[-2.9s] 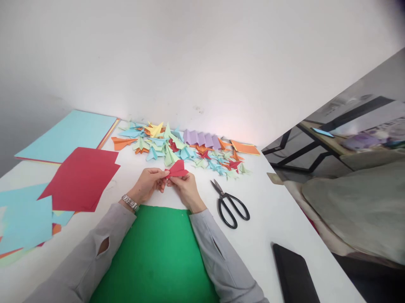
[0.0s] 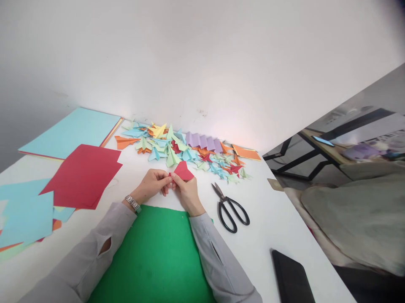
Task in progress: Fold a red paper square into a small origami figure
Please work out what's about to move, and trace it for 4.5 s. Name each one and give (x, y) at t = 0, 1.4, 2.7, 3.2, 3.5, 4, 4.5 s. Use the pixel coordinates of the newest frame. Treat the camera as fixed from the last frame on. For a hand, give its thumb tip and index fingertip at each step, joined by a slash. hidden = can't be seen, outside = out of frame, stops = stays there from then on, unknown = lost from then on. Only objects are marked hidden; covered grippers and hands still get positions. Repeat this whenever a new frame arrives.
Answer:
folded red origami paper: (182, 172) (183, 172) (175, 184) (169, 189) (169, 191) stops
left hand: (178, 178)/(171, 186) (176, 178)/(170, 186) (169, 172)/(163, 178) (171, 174)/(165, 181) (175, 173)/(164, 181) (172, 170)/(162, 184) (170, 169)/(163, 176)
right hand: (175, 170)/(175, 183) (174, 171)/(175, 182) (184, 167)/(177, 174) (166, 179)/(166, 187) stops

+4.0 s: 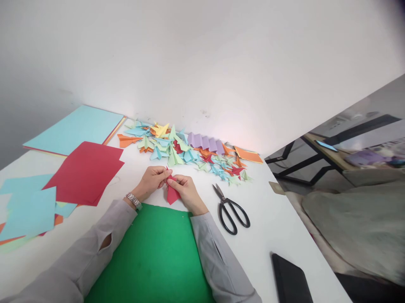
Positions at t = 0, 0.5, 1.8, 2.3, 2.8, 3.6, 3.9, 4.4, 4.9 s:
folded red origami paper: (172, 192) (171, 191) (170, 192) (171, 193) (171, 193) (170, 184) (177, 178) (175, 180) (171, 180)
left hand: (175, 170)/(163, 183) (172, 169)/(165, 175) (165, 159)/(166, 171) (175, 171)/(167, 176) (177, 174)/(165, 183) (171, 165)/(164, 176) (175, 173)/(173, 166) (171, 183)/(182, 168) (167, 179)/(177, 172)
right hand: (167, 179)/(167, 186) (167, 180)/(166, 187) (165, 182)/(165, 187) (166, 181)/(167, 188) (166, 180)/(168, 189) (166, 179)/(172, 189) (175, 171)/(173, 180) (175, 171)/(175, 180) (174, 172)/(173, 184)

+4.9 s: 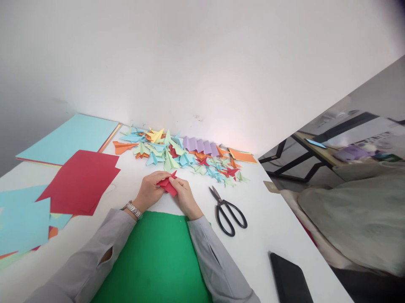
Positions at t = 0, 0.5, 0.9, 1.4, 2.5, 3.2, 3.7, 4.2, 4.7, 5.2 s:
folded red origami paper: (168, 185) (157, 169) (163, 173) (161, 174) (160, 178) (159, 175) stops
left hand: (163, 184)/(173, 177) (166, 171)/(162, 176) (170, 178)/(167, 181) (170, 179)/(167, 181) (170, 181)/(168, 180) (169, 180)/(165, 181) (167, 179)/(163, 180) (168, 179)/(163, 180) (167, 180)/(163, 180) (170, 180)/(167, 174)
right hand: (170, 177)/(170, 189) (178, 172)/(176, 176) (170, 179)/(173, 177) (169, 180)/(172, 179) (171, 182)/(173, 180) (170, 180)/(170, 178) (172, 181)/(167, 176) (173, 181)/(167, 176) (175, 180)/(167, 176) (170, 180)/(170, 178)

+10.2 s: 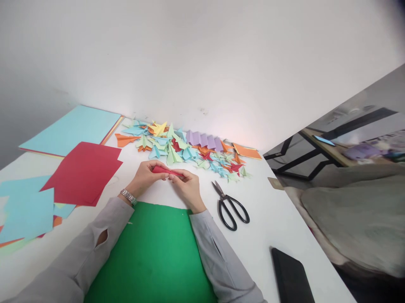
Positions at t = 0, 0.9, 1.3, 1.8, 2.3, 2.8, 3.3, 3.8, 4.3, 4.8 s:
left hand: (171, 175)/(168, 170) (173, 174)/(169, 172) (173, 175)/(169, 169) (172, 178)/(170, 169) (172, 176)/(169, 167) (173, 176)/(171, 170) (168, 172)/(169, 169) (164, 165)/(170, 166) (173, 181)/(171, 170) (171, 176)/(169, 172)

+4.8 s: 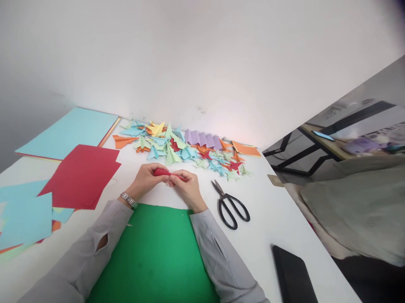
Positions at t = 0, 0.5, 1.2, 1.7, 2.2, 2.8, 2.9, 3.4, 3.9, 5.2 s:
left hand: (170, 177)/(168, 173) (172, 175)/(169, 173) (164, 162)/(168, 167) (174, 179)/(170, 165) (173, 176)/(169, 167) (172, 175)/(168, 169) (172, 173)/(168, 169) (172, 175)/(167, 168) (172, 175)/(167, 169) (169, 172)/(166, 171)

